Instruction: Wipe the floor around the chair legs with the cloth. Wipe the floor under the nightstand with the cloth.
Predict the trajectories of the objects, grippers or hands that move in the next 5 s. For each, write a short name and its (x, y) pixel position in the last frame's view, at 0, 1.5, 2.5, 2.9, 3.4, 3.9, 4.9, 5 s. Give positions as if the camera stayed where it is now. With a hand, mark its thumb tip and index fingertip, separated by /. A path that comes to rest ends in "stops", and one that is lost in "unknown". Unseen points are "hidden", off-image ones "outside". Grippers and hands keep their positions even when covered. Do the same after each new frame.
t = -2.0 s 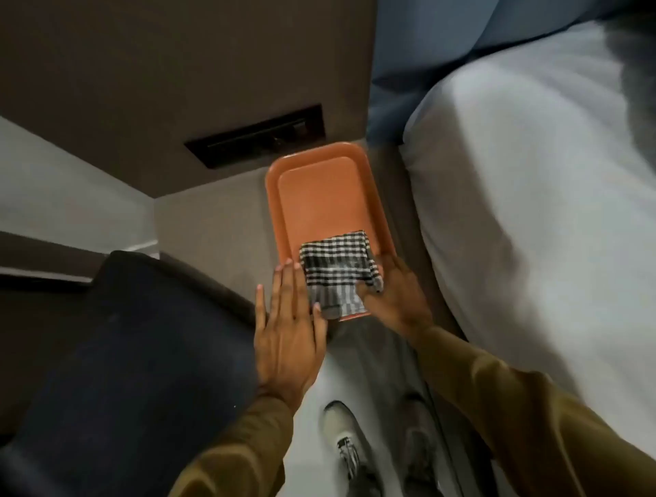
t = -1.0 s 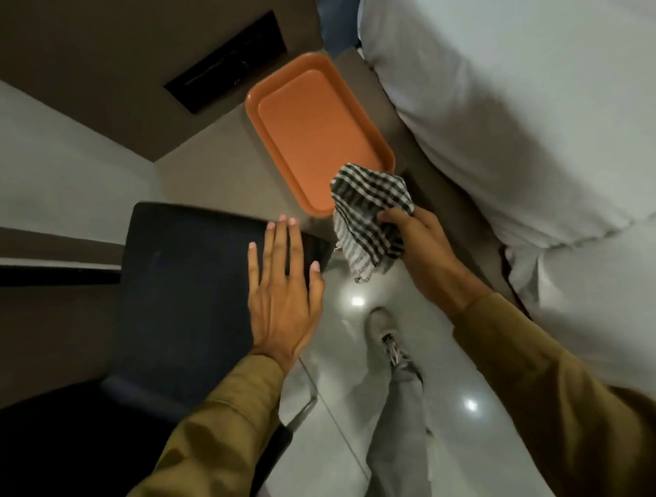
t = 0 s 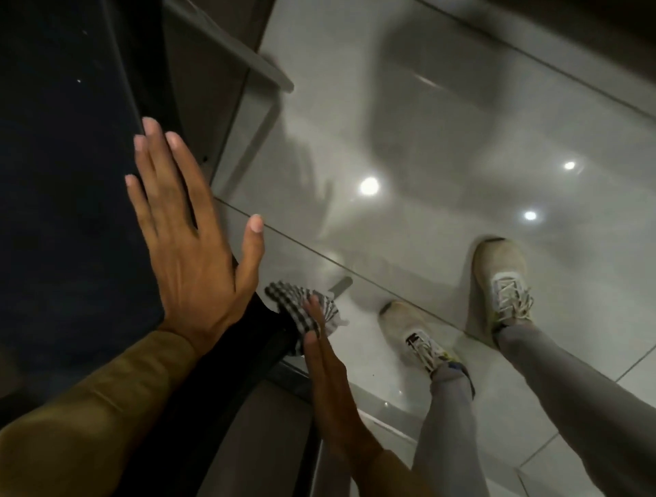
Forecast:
black and white checkered cloth: (302, 309) (311, 295) (324, 279) (320, 284) (309, 314) (345, 71) (216, 7) outside
left hand: (245, 207)/(163, 147) (233, 206)/(161, 145) (231, 207)/(160, 146) (230, 207)/(165, 147) (238, 208)/(176, 143) outside outside outside
right hand: (302, 332)/(307, 298) (320, 303)/(315, 288) (330, 280)/(334, 272) (325, 291)/(334, 276) (325, 307)/(302, 307) (376, 52)/(353, 62) outside/(222, 3) outside

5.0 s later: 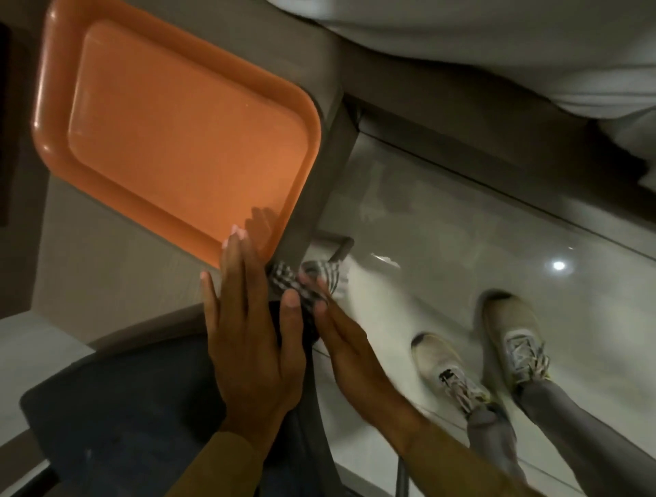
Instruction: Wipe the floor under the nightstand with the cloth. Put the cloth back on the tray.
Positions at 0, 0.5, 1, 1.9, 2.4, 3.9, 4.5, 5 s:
black and white checkered cloth: (310, 281) (316, 268) (330, 253) (307, 280) (313, 277) (127, 62) (207, 165) (204, 169)
left hand: (287, 287)/(247, 237) (288, 285)/(238, 233) (287, 290)/(241, 231) (288, 287)/(243, 233) (284, 290)/(243, 238) (83, 105)/(82, 65) (189, 199)/(169, 196) (228, 207)/(157, 188)
right hand: (317, 300)/(304, 274) (315, 265)/(302, 249) (334, 246)/(333, 233) (312, 307)/(297, 276) (321, 279)/(318, 256) (108, 19)/outside (222, 108)/(214, 88) (249, 170)/(218, 126)

